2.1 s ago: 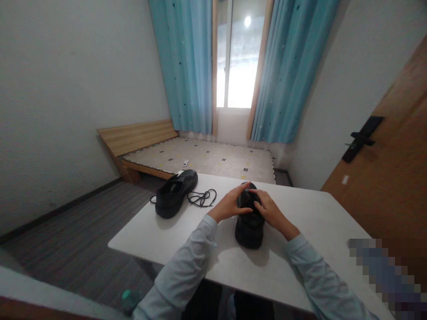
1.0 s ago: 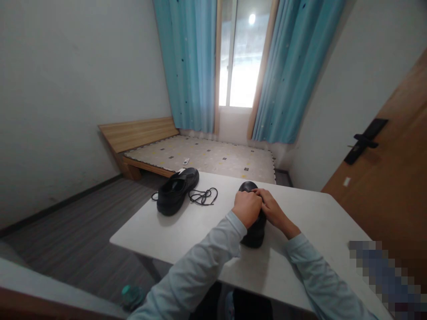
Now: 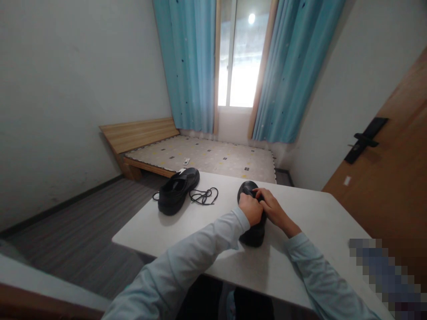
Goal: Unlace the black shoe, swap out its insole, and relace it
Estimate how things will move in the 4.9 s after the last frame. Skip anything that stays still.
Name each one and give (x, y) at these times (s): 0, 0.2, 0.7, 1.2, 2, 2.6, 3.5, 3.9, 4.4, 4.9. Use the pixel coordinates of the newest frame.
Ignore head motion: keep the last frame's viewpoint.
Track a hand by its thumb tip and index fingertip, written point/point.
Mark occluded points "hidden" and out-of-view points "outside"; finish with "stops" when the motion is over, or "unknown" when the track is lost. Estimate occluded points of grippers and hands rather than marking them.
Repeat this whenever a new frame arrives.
black shoe: (252, 218) (253, 217) (252, 216) (252, 217) (253, 218) (254, 218) (254, 217) (255, 219) (256, 219) (260, 224)
gray insole: hidden hidden hidden hidden hidden hidden (254, 219) (244, 214) (234, 202) (237, 198)
left hand: (259, 213)/(255, 213) (259, 211)/(254, 213) (257, 205)/(256, 203) (254, 206)/(255, 201) (256, 203)/(257, 202) (254, 208)/(253, 207) (246, 221)/(245, 221) (230, 213)/(231, 215) (211, 193)/(211, 192) (211, 188)/(208, 186)
right hand: (261, 203)/(257, 198) (261, 202)/(256, 197) (261, 201)/(256, 197) (261, 200)/(256, 198) (259, 196)/(255, 197) (262, 194)/(255, 196) (261, 194)/(256, 197) (261, 194)/(255, 197) (262, 196)/(255, 196) (249, 212)/(247, 209)

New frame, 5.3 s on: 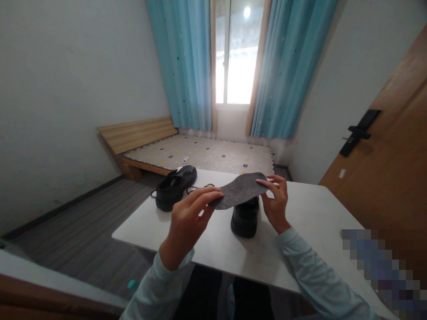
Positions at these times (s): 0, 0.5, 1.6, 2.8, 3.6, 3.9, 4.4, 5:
black shoe: (245, 211) (245, 211) (245, 211) (246, 208) (245, 205) (245, 205) (245, 205) (240, 202)
gray insole: (239, 190) (254, 194) (224, 185) (199, 195) stops
left hand: (213, 201)/(222, 196) (243, 218)/(243, 211) (211, 194)/(219, 187) (222, 204)/(225, 194) (253, 230)/(258, 208) (248, 227)/(258, 212) (243, 226)/(257, 207) (231, 222)/(241, 205)
right hand: (260, 186)/(257, 181) (263, 184)/(261, 176) (255, 188)/(255, 173) (255, 187)/(250, 188) (255, 187)/(249, 187) (256, 187)/(250, 187) (257, 186)/(252, 187) (259, 185)/(254, 187)

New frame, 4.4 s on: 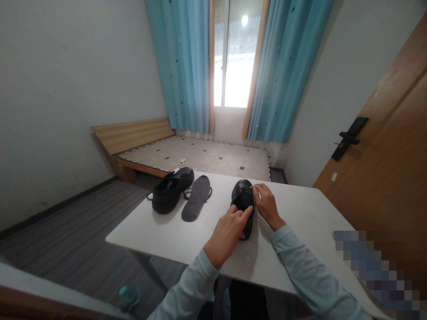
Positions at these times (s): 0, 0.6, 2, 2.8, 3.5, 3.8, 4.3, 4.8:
black shoe: (242, 207) (236, 204) (198, 195) (195, 197) (195, 197) (195, 197) (195, 197) (197, 192)
left hand: (240, 228)/(253, 209) (228, 224)/(238, 207) (188, 213)/(195, 198) (242, 211)/(242, 207) (244, 213)/(250, 204) (242, 211)/(246, 205) (237, 203)/(240, 202) (194, 213)/(198, 195)
right hand: (254, 188)/(249, 190) (255, 188)/(250, 189) (254, 189)/(249, 192) (253, 189)/(249, 193) (248, 196)/(246, 201) (247, 197)/(246, 204) (246, 204)/(244, 206) (251, 203)/(247, 204)

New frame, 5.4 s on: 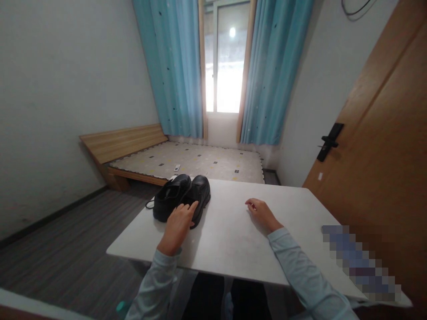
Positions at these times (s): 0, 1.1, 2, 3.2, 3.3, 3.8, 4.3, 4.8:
black shoe: (196, 198) (224, 182) (243, 202) (242, 209) stops
gray insole: hidden (196, 202) (196, 202) (196, 202) (196, 202) (202, 201) (209, 201) (225, 206)
left hand: (189, 221)/(198, 202) (227, 199)/(232, 190) (252, 217)/(254, 209) (219, 180)/(220, 173) (211, 178)/(212, 170) (208, 196)/(204, 189) (210, 188)/(214, 182) (222, 190)/(221, 183)
right hand: (249, 205)/(245, 205) (251, 201)/(247, 201) (255, 193)/(252, 194) (249, 198)/(250, 189) stops

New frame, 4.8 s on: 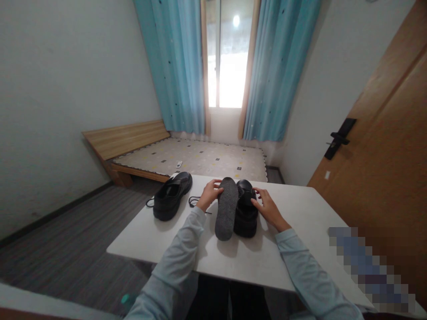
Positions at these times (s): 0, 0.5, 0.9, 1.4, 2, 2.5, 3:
gray insole: (226, 207) (232, 220) (222, 226) (221, 230) (220, 237) (228, 245) (250, 240)
left hand: (224, 190)/(223, 182) (226, 204)/(228, 189) (224, 196)/(226, 193) (221, 198)/(224, 197) (216, 202)/(223, 202) (226, 203)/(226, 202) (247, 197)/(251, 197)
right hand: (252, 199)/(252, 189) (253, 199)/(247, 190) (250, 200)/(248, 194) (249, 205)/(242, 194) (250, 200)/(246, 198) (250, 195)/(246, 192) (251, 192)/(250, 191)

